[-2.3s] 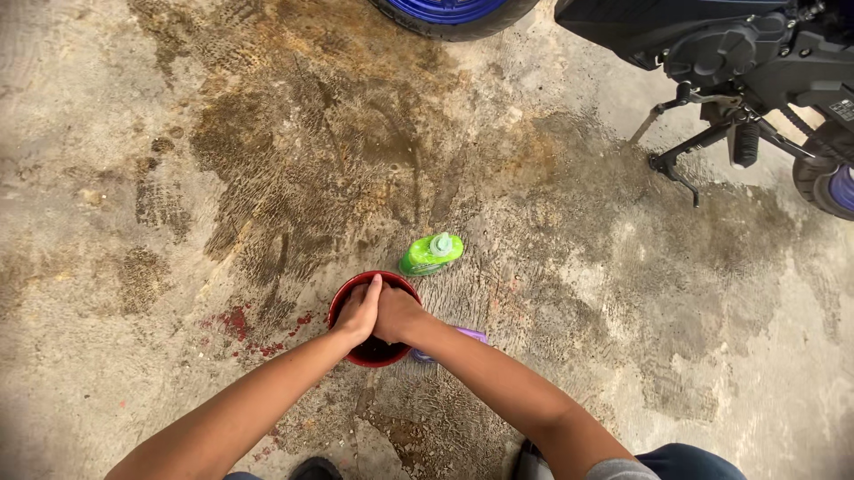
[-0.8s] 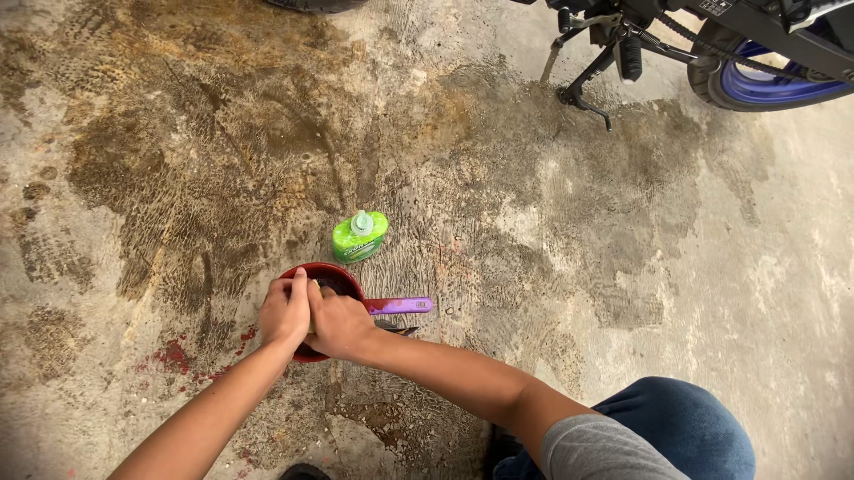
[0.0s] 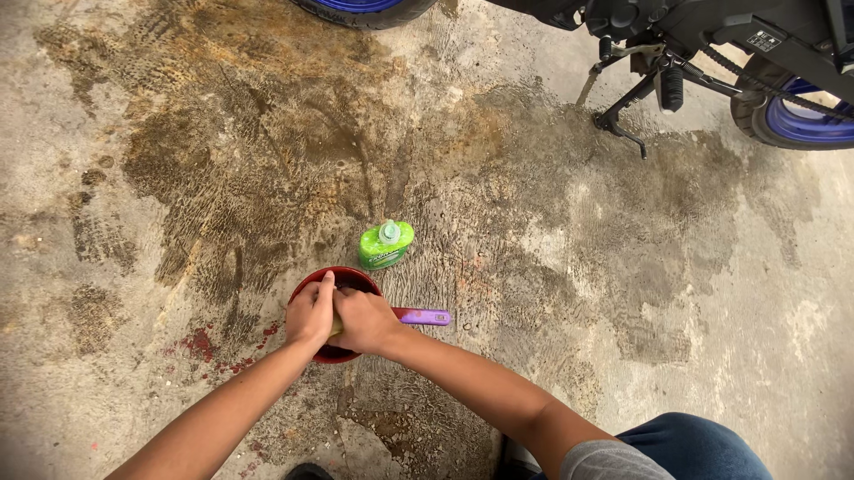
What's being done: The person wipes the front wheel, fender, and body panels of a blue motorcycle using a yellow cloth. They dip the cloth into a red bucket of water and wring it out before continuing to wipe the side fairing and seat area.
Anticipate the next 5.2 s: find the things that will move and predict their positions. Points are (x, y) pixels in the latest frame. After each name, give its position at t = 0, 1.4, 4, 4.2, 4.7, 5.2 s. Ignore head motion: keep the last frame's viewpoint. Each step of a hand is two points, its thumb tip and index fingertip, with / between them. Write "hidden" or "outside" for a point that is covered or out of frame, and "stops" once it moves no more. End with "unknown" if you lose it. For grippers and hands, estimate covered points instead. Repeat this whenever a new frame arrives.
yellow cloth: (335, 324) (578, 73) hidden outside (562, 5) outside
left hand: (329, 274)/(331, 293) (590, 48)/(540, 65) outside (511, 4)/(511, 9) outside outside
right hand: (329, 343)/(338, 300) (607, 55)/(592, 39) unknown

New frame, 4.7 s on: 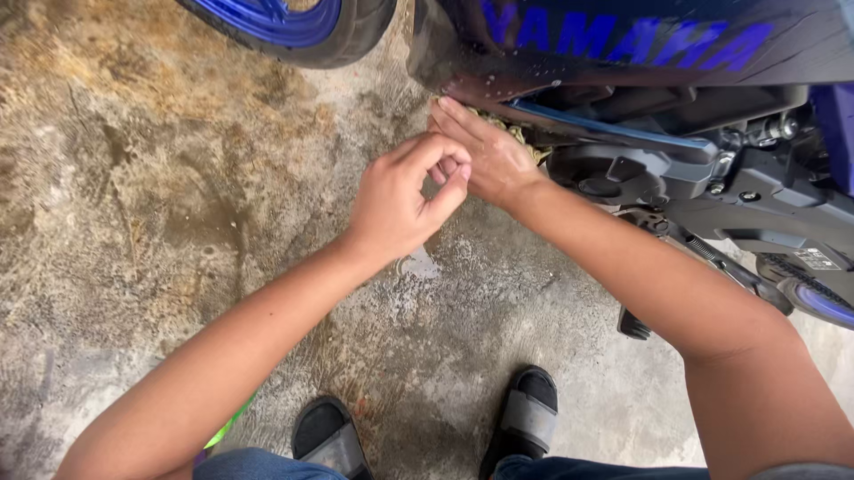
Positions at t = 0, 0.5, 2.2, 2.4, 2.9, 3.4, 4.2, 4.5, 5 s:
yellow cloth: (514, 137) outside hidden (560, 88) outside (565, 98) (665, 111) outside (623, 49)
left hand: (462, 174)/(458, 167) (458, 142)/(450, 131) (433, 159)/(422, 163) (444, 177)/(437, 180) (537, 110)/(522, 95) (580, 186)/(613, 112) (645, 152)/(705, 149) (811, 155)/outside (613, 133)/(646, 8)
right hand: (456, 166)/(432, 130) outside outside (522, 104)/(528, 112) unknown

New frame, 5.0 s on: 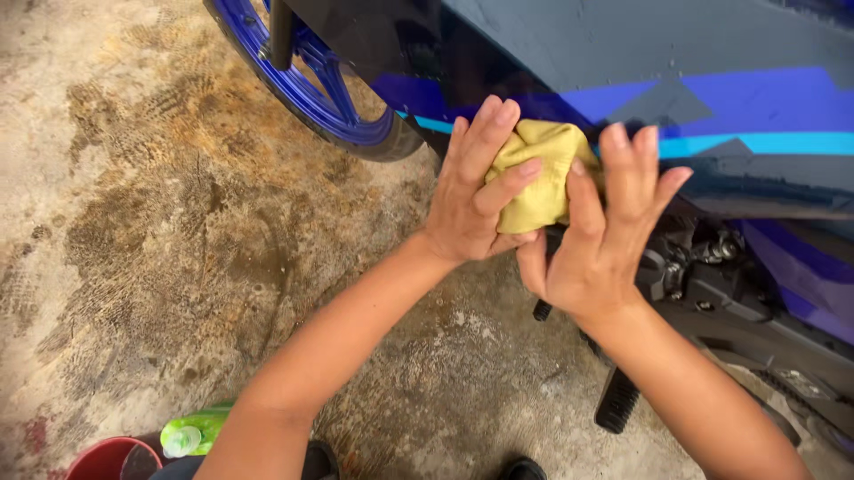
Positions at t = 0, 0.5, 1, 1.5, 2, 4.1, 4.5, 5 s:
yellow cloth: (536, 173) (508, 48) outside outside outside outside hidden hidden
left hand: (532, 226)/(536, 153) (458, 184)/(499, 7) (289, 134)/(258, 18) (365, 152)/(321, 40) (337, 173)/(265, 26) outside unknown
right hand: (549, 224)/(598, 175) (447, 41)/outside (221, 24)/(192, 5) outside (291, 9)/outside outside (349, 21)/outside (357, 28)/outside

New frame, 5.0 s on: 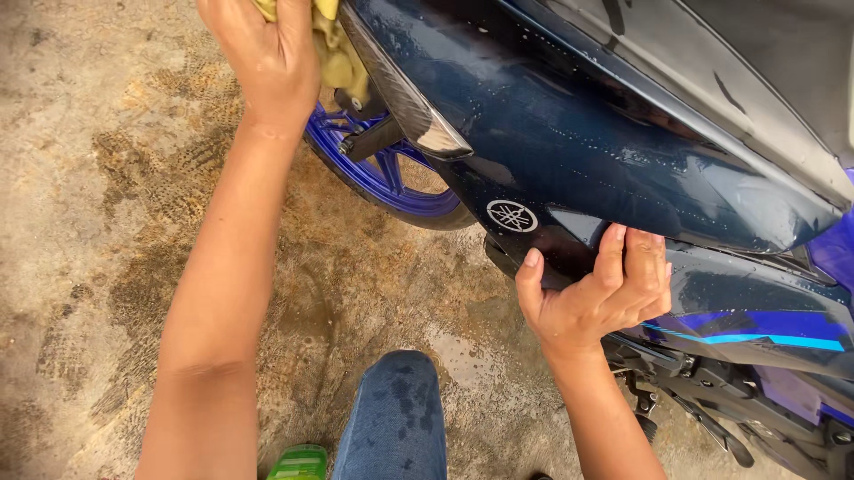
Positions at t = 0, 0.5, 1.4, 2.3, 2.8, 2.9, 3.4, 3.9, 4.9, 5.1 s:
yellow cloth: hidden hidden outside (666, 140) (726, 96) (560, 17) (803, 262) (758, 266) (812, 245) (805, 292)
right hand: (538, 251)/(620, 227) (541, 252)/(622, 228) (539, 250)/(611, 230) (604, 152)/(712, 122) (668, 91)/(759, 27) (526, 29)/outside (773, 257)/(834, 251) (685, 266)/(759, 261) (740, 261)/(813, 243) (761, 311)/(828, 302)

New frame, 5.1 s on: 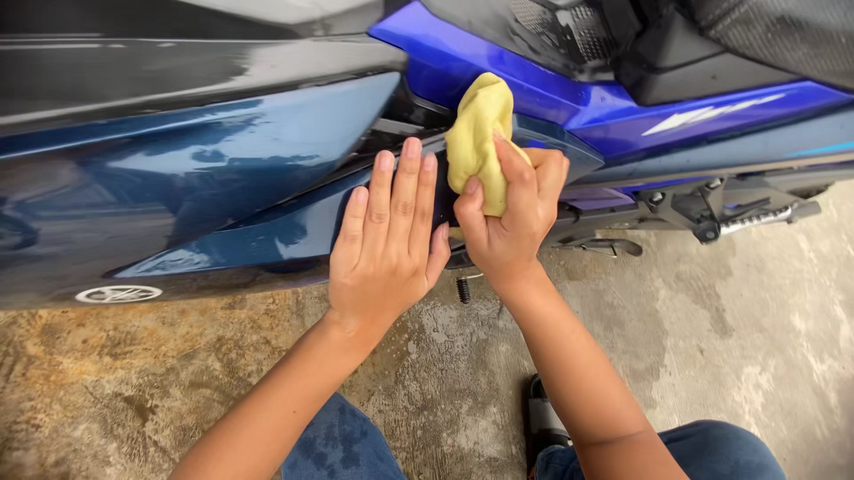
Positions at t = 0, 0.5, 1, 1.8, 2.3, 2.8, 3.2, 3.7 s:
yellow cloth: (483, 140) (437, 121) (525, 81) (689, 62) (759, 96) (662, 94) (576, 91) (581, 86)
left hand: (436, 225)/(417, 158) (453, 226)/(417, 155) (504, 208)/(476, 128) (553, 193)/(562, 117) (553, 192)/(550, 120) (542, 201)/(541, 132) (586, 189)/(541, 99) (585, 95)/(566, 54)
right hand: (473, 178)/(498, 138) (433, 162)/(437, 129) (521, 95)/(527, 51) (663, 101)/(663, 73) (716, 101)/(735, 102) (567, 87)/(567, 76) (583, 123)/(597, 86) (581, 95)/(583, 57)

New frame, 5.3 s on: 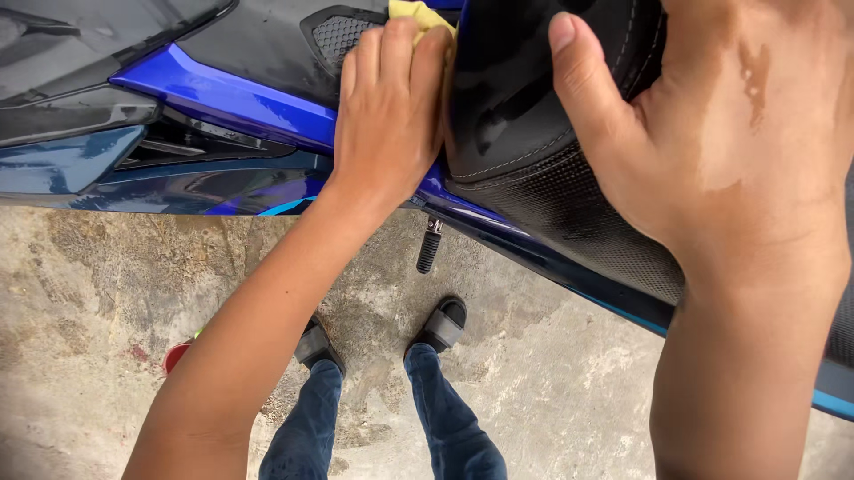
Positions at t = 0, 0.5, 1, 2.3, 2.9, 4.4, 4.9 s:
yellow cloth: (420, 24) (429, 72) outside outside outside outside outside
left hand: (437, 87)/(444, 25) (446, 82)/(434, 61) outside outside outside outside outside
right hand: (514, 117)/(519, 59) (425, 56)/(446, 5) outside outside (345, 41)/outside outside outside

